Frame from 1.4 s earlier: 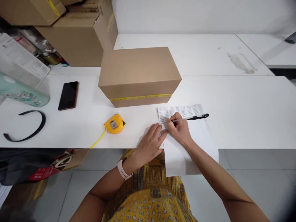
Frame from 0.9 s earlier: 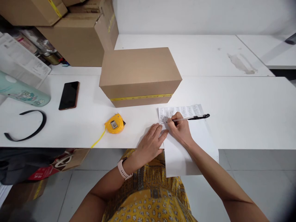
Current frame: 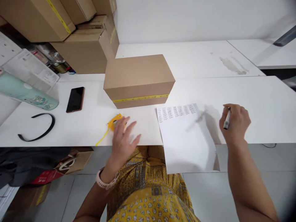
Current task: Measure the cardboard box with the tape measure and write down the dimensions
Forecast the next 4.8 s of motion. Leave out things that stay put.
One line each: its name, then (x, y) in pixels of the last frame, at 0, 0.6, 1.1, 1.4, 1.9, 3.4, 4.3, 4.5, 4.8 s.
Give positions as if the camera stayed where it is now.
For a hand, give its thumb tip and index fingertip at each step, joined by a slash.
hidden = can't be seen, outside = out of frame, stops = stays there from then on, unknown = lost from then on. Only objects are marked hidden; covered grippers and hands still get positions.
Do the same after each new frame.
black and clear pen: (228, 118) (242, 118) stops
yellow tape measure: (115, 122) (133, 128) (134, 113) (88, 72) (79, 72) (137, 114) (147, 109) (149, 110) (105, 115)
left hand: (139, 134)/(137, 123) (136, 128)/(134, 117) (137, 112)/(137, 101) (91, 63)/(96, 68) (83, 62)/(88, 68) (143, 95)/(151, 104) (148, 91)/(152, 100) (150, 91)/(154, 100) (114, 108)/(115, 102)
right hand: (225, 110)/(220, 108) (190, 116)/(184, 115) (153, 99)/(160, 110) (184, 50)/(188, 60) (162, 63)/(163, 73) unknown

